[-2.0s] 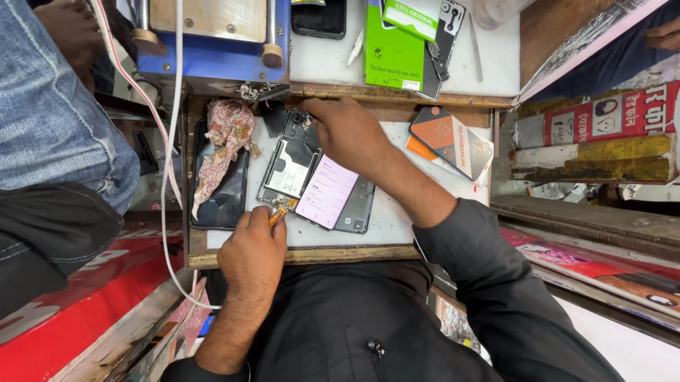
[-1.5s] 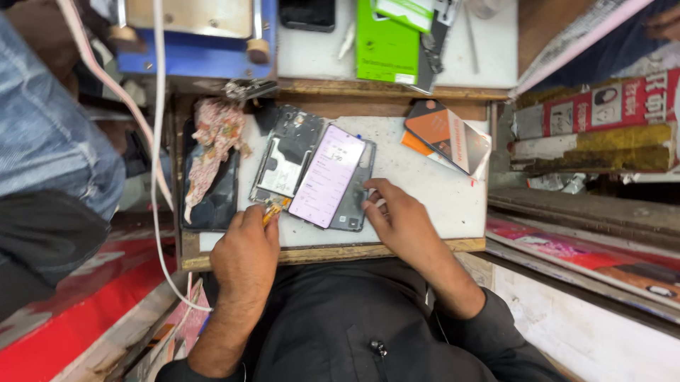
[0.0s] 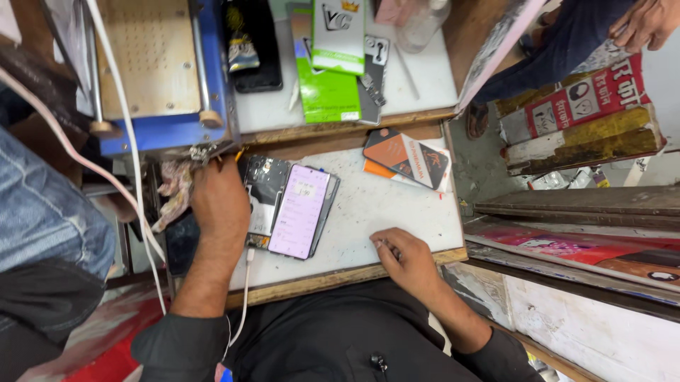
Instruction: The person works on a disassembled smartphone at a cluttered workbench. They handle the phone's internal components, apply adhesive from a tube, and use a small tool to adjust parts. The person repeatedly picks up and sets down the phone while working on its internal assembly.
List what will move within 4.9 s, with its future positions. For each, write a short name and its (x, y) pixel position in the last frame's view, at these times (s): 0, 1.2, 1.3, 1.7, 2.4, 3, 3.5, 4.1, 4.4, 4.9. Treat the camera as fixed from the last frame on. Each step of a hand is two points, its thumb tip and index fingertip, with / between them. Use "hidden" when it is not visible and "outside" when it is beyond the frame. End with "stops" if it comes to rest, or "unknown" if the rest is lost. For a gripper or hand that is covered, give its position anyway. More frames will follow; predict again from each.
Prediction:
orange screwdriver: (238, 156) (227, 186) stops
backless phone with orange screen film: (405, 158) (385, 196) (385, 197) (387, 196) (406, 199) (400, 242) (402, 198) (399, 198) (395, 203) (395, 203)
flat orange and white box: (398, 173) (376, 212) (376, 213) (389, 210) stops
left hand: (230, 172)/(231, 159) (352, 270)/(350, 257) (356, 272)/(353, 259) (351, 259)/(343, 238) (372, 243)/(368, 218) (369, 229)/(367, 207) (385, 200)/(374, 168) (371, 238)/(355, 200) (249, 222)/(225, 197) (263, 212)/(241, 176)
right hand: (379, 245)/(374, 237) (397, 224)/(395, 185) (399, 223)/(394, 186) (398, 223)/(392, 183) (433, 210)/(402, 189) (432, 212)/(393, 226) (436, 212)/(445, 184) (417, 221)/(424, 191) (419, 222)/(427, 193) (419, 223)/(433, 193)

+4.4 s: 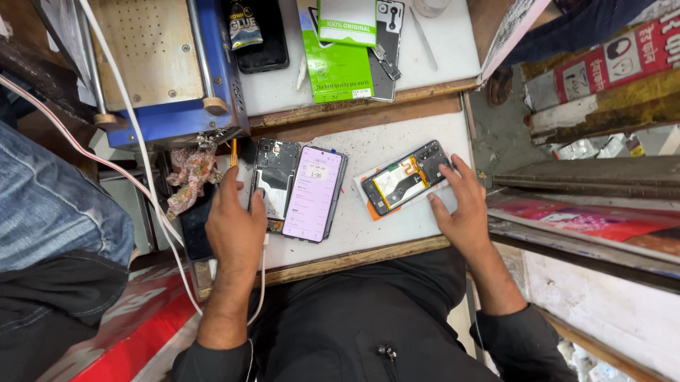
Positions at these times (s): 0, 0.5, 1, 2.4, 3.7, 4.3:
left hand: (257, 195)/(232, 169) (271, 185)/(247, 147) (397, 213)/(397, 172) (251, 226)/(241, 221) (238, 236)/(199, 208) (264, 245)/(249, 243)
right hand: (433, 197)/(444, 167) (433, 199)/(449, 167) (432, 196)/(453, 165) (372, 232)/(367, 213) (344, 269)/(332, 257) (338, 253)/(328, 240)

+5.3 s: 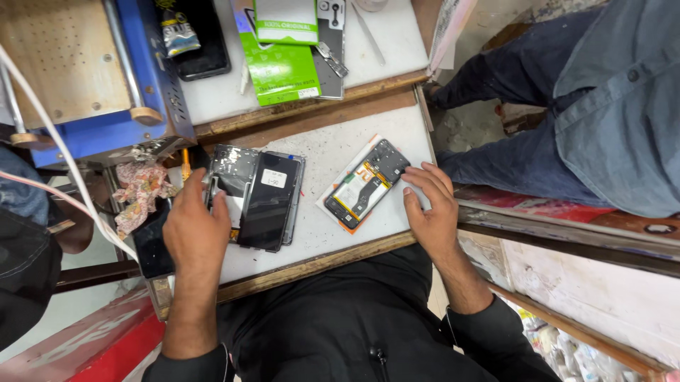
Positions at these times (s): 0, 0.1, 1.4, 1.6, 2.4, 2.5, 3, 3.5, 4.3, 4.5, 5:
white and green VC box: (286, 17) (286, 17) (286, 17) (286, 17) outside outside outside outside stops
flat green box: (282, 69) (282, 69) (282, 69) (282, 69) outside outside outside outside stops
small black and silver phone part: (331, 59) (331, 59) (331, 59) (331, 59) (331, 59) (331, 59) (331, 59) (331, 59) (313, 43) (319, 25) (323, 84)
left hand: (222, 196)/(202, 172) (225, 195)/(200, 167) (306, 142)/(297, 116) (290, 104)/(311, 54) (220, 3)/outside outside (228, 6)/outside (316, 56)/(328, 42) (304, 44)/(308, 32) (312, 42)/(312, 20) (320, 83)/(329, 68)
right hand: (409, 191)/(406, 178) (407, 190)/(403, 177) (396, 179)/(399, 154) (399, 178)/(402, 154) (402, 179)/(403, 158) (403, 178)/(404, 157) (405, 177)/(404, 157) (409, 176)/(407, 157) (414, 172)/(412, 156) stops

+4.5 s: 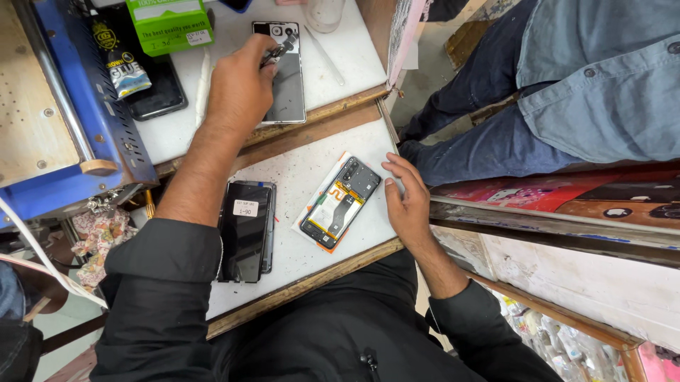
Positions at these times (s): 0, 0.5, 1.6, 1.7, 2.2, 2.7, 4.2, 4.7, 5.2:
small black and silver phone part: (279, 49) (287, 107) (284, 238) (282, 247) (271, 71) (274, 76) stops
left hand: (274, 66)/(271, 45) (284, 106)/(291, 91) (269, 233)/(270, 220) (268, 242)/(271, 230) (257, 66)/(254, 61) (284, 207)/(271, 203) (180, 243)/(156, 218) (161, 247)/(156, 236) (191, 239)/(187, 228)
right hand: (389, 181)/(385, 165) (389, 183)/(387, 166) (354, 235)/(350, 214) (360, 232)/(357, 208) (368, 223)/(372, 195) (363, 224)/(372, 187) (375, 209)/(378, 178) stops

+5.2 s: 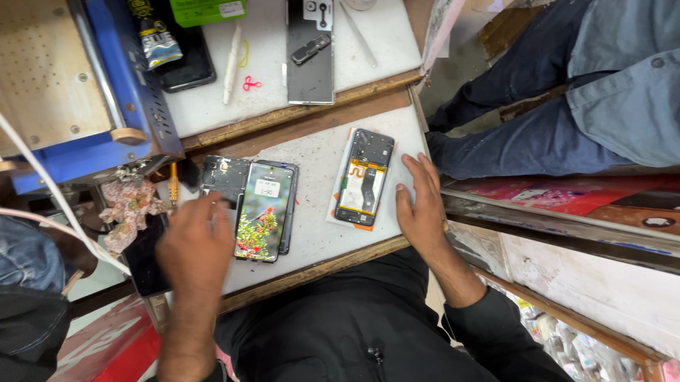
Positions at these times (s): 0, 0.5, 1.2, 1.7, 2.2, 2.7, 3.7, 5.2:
glue tube: (153, 35) (153, 35) (153, 35) (153, 35) outside (334, 233) (318, 255) (230, 113)
left hand: (221, 208)/(217, 197) (352, 224)/(345, 190) (293, 184)/(286, 165) (236, 41)/(228, 27) (179, 27)/outside (329, 249)/(336, 211) (306, 260)/(310, 244) (231, 135)/(216, 100)
right hand: (404, 189)/(407, 160) (398, 189)/(397, 164) (400, 189)/(397, 165) (400, 189)/(397, 167) (403, 190)/(400, 168) (382, 224)/(379, 206) (358, 260)/(359, 252) (400, 202)/(395, 189)

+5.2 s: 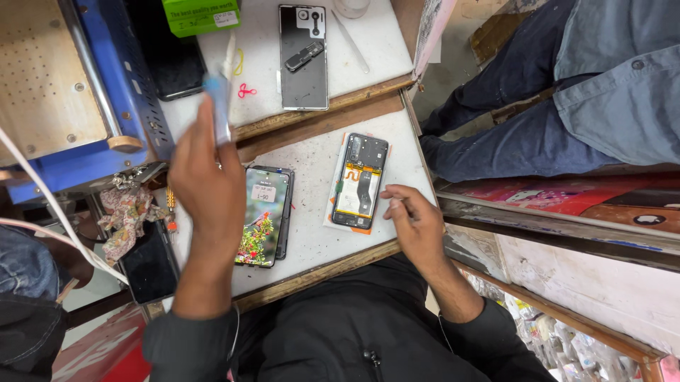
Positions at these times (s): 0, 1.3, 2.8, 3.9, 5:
backless phone with orange screen film: (359, 180) (353, 182) (384, 189) (388, 185) (371, 203)
glue tube: (220, 115) (187, 57) stops
left hand: (221, 136)/(206, 101) (348, 192)/(331, 162) (373, 267)/(376, 241) (370, 272)/(367, 240) (365, 237)/(360, 198)
right hand: (394, 201)/(388, 188) (371, 222)/(372, 188) (423, 176)/(365, 163) (429, 175)/(372, 153) (411, 188)/(357, 181)

